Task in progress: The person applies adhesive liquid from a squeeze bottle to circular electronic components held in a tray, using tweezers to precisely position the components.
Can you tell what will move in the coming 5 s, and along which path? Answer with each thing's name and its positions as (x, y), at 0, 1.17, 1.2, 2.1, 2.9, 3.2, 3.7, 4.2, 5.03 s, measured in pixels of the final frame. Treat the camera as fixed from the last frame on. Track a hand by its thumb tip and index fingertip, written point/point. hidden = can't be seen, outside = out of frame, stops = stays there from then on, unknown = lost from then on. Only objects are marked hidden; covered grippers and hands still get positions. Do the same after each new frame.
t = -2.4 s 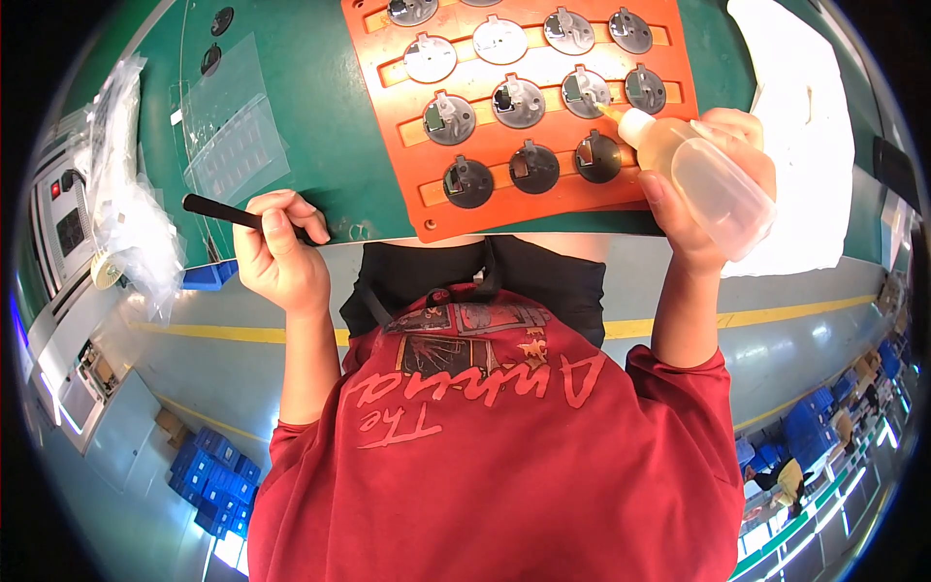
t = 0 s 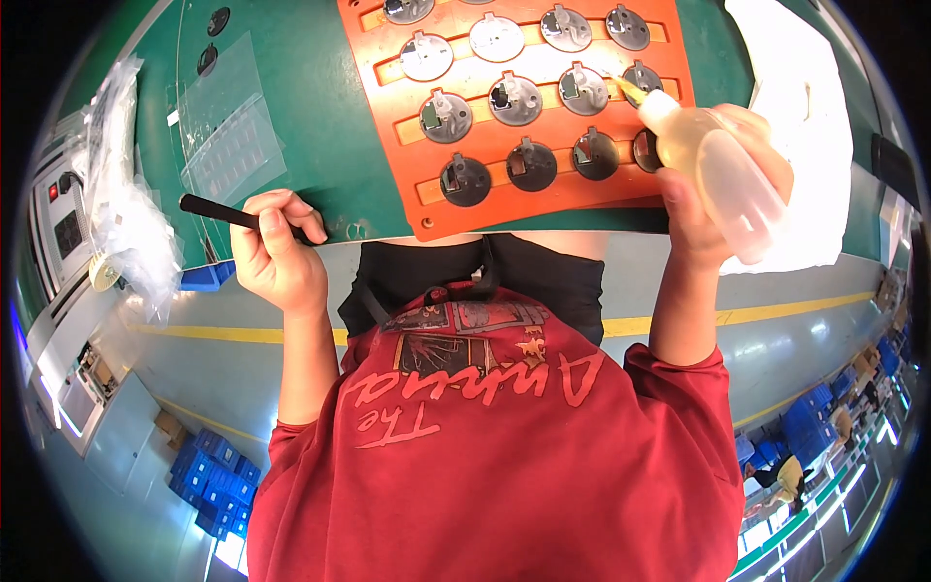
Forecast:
translucent squeeze bottle with yellow nozzle: (713, 173) (733, 181) (733, 180) (737, 186) (741, 187) (736, 189) (741, 189) (742, 188) (738, 180)
right hand: (643, 166)/(725, 122) (681, 155)/(742, 128) (682, 154)/(743, 129) (681, 159)/(742, 132) (690, 158)/(747, 136) (687, 162)/(744, 136) (692, 159)/(748, 143) (693, 157)/(749, 144) (691, 151)/(750, 135)

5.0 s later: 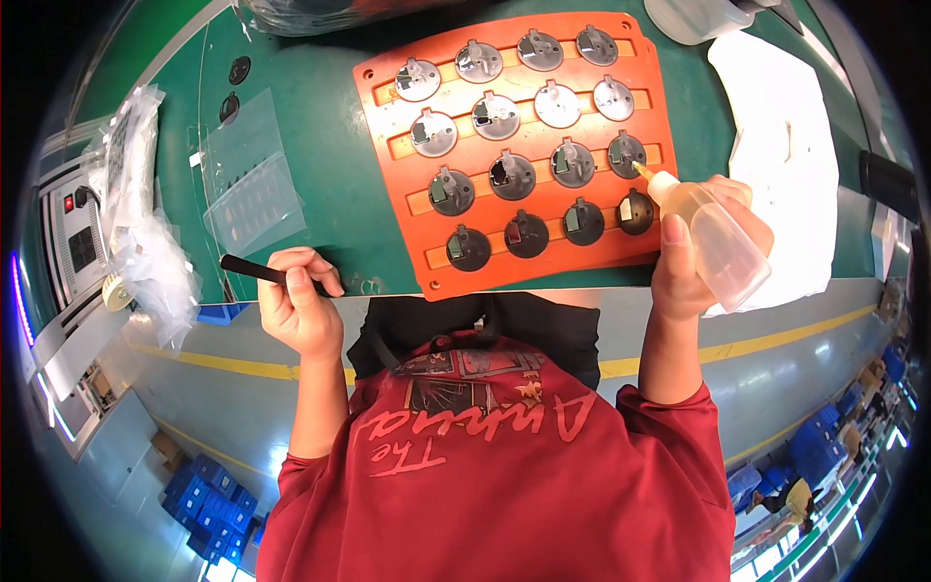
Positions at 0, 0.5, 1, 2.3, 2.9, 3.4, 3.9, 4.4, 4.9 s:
translucent squeeze bottle with yellow nozzle: (710, 237) (706, 231) (703, 230) (730, 247) (729, 248) (729, 281) (725, 283) (724, 275) (722, 274)
black tweezers: (274, 275) (273, 275) (272, 275) (514, 158) (526, 169) (305, 239) (287, 266) stops
left hand: (290, 268)/(305, 256) (289, 267)/(305, 255) (291, 269)/(307, 256) (578, 157)/(585, 142) (578, 162)/(587, 152) (337, 213)/(318, 201) (297, 246)/(287, 238) stops
right hand: (666, 215)/(722, 192) (660, 209)/(720, 184) (651, 207)/(718, 182) (666, 229)/(742, 195) (658, 228)/(740, 198) (686, 277)/(732, 229) (687, 266)/(735, 234) (677, 264)/(731, 226) (674, 262)/(731, 223)

